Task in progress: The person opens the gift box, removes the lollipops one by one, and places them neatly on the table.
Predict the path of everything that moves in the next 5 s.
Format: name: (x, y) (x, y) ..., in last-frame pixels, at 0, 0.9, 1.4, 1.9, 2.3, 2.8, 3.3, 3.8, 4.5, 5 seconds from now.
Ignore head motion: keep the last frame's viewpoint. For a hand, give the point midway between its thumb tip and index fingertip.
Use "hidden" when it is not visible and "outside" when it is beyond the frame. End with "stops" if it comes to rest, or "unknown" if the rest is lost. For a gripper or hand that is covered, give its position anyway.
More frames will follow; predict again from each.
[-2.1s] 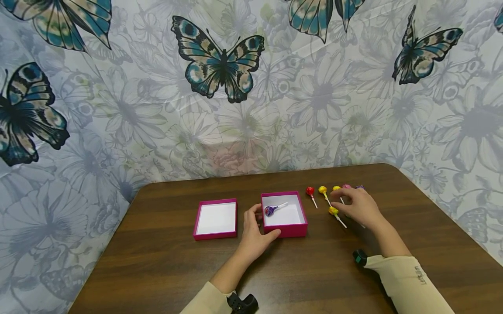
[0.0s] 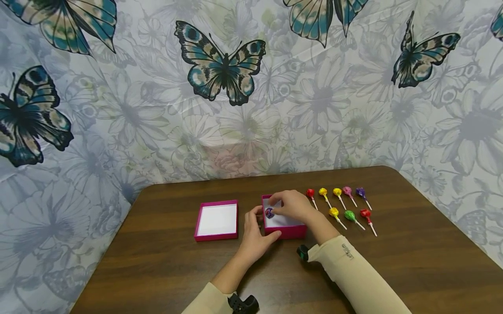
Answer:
purple lollipop: (271, 212) (269, 216) (269, 216) (271, 212) (271, 209) (279, 199) (294, 193) (313, 199) (321, 207) (322, 215)
right hand: (270, 210) (268, 217) (267, 218) (267, 215) (269, 210) (278, 200) (293, 193) (310, 197) (318, 204) (320, 210)

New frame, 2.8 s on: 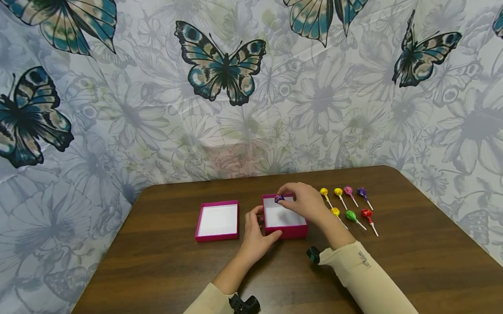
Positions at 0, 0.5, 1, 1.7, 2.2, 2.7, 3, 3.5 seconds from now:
purple lollipop: (280, 199) (295, 193) (314, 199) (322, 207) (323, 215) (324, 218) stops
right hand: (278, 200) (293, 193) (311, 197) (319, 204) (321, 210) (322, 215) (322, 215) (321, 211)

